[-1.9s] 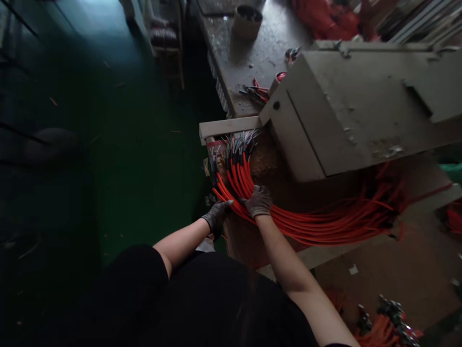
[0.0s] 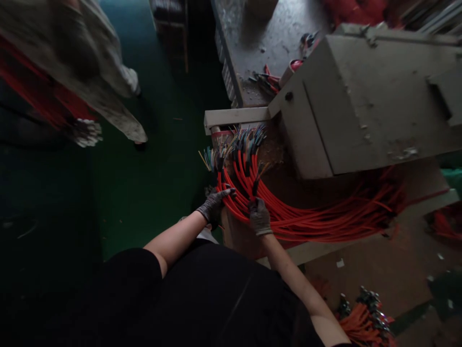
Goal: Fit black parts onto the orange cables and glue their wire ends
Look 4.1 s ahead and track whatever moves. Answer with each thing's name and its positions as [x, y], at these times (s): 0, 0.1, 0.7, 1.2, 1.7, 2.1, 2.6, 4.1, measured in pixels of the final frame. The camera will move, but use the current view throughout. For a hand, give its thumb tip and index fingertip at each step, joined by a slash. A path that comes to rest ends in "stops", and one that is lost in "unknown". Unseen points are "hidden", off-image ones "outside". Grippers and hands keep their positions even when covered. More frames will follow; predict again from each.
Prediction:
bundle of orange cables: [303, 223] [305, 222] [300, 222] [290, 217] [288, 209] [289, 211] [280, 207] [293, 209]
left hand: [231, 191]/[227, 187] [229, 192]/[225, 189] [228, 188]/[225, 188] [223, 193]/[221, 187] [253, 140]/[262, 144] [241, 139]/[245, 138] [252, 148]/[250, 152] [261, 164]/[260, 168]
right hand: [253, 202]/[251, 201] [260, 194]/[258, 194] [239, 189]/[240, 179] [240, 185]/[238, 183] [253, 181]/[260, 186] [257, 181]/[254, 183] [249, 172]/[249, 174] [268, 182]/[270, 185]

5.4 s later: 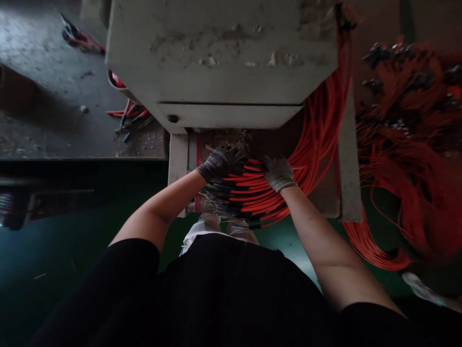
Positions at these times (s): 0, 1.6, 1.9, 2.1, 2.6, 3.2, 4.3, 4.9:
left hand: [239, 167]/[241, 156] [243, 165]/[244, 159] [244, 162]/[242, 159] [236, 166]/[239, 162] [235, 167]/[237, 165] [223, 163]/[223, 162] [226, 172]/[226, 168] [220, 177]/[218, 171]
right hand: [258, 165]/[260, 161] [260, 166]/[258, 164] [260, 166]/[257, 162] [254, 171]/[252, 167] [256, 169]/[253, 168] [251, 174]/[246, 170] [240, 171]/[237, 170] [240, 178]/[238, 175]

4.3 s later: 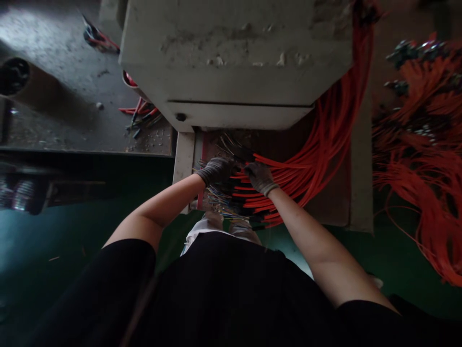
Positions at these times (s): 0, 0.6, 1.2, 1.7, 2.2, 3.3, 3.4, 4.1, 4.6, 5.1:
left hand: [230, 171]/[231, 168] [224, 176]/[223, 170] [232, 171]/[234, 165] [227, 174]/[228, 171] [230, 185]/[234, 184] [233, 173]/[233, 169] [233, 172]/[233, 169] [221, 184]/[222, 178] [228, 176]/[229, 173] [235, 184]/[237, 177]
right hand: [244, 171]/[242, 170] [244, 178]/[242, 175] [245, 171]/[243, 171] [247, 177]/[245, 175] [246, 180]/[245, 178] [245, 174]/[242, 173] [245, 174]/[242, 172] [248, 176]/[248, 174] [250, 173]/[247, 171] [259, 181]/[256, 176]

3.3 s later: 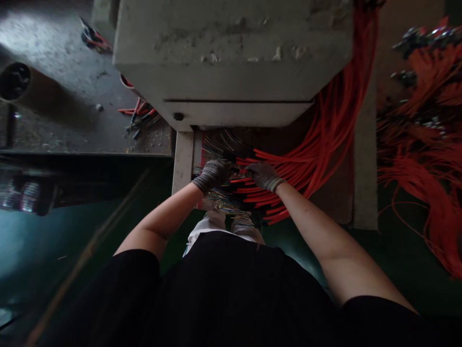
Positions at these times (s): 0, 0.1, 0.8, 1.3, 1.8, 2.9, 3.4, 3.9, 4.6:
bundle of orange cables: [318, 157] [318, 156] [319, 154] [319, 153] [319, 153] [320, 151] [323, 148] [325, 140] [324, 141]
left hand: [233, 171]/[233, 167] [233, 171]/[233, 167] [221, 182]/[222, 177] [228, 175]/[228, 171] [235, 182]/[237, 175] [239, 173]/[237, 171] [235, 183]/[235, 178] [232, 175]/[233, 169] [223, 168]/[225, 163]
right hand: [245, 172]/[242, 171] [245, 172]/[242, 170] [249, 174]/[248, 172] [250, 171]/[247, 169] [259, 179]/[256, 173] [256, 170]/[255, 168] [256, 172]/[254, 171] [255, 168]/[253, 165] [257, 165]/[252, 162]

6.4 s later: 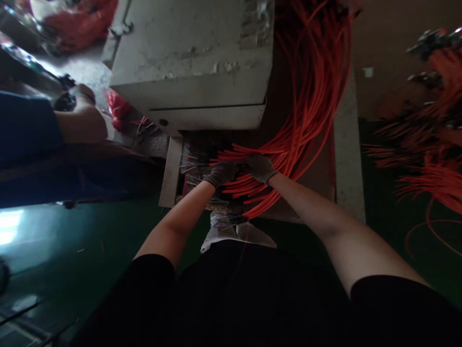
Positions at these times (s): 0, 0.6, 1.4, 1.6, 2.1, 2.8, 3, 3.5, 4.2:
right hand: [244, 165]/[242, 163] [247, 174]/[247, 171] [247, 168]/[245, 166] [250, 165]/[245, 162] [246, 179]/[246, 176] [247, 171]/[243, 167] [248, 176]/[247, 175] [246, 172]/[246, 170] [249, 170]/[243, 166]

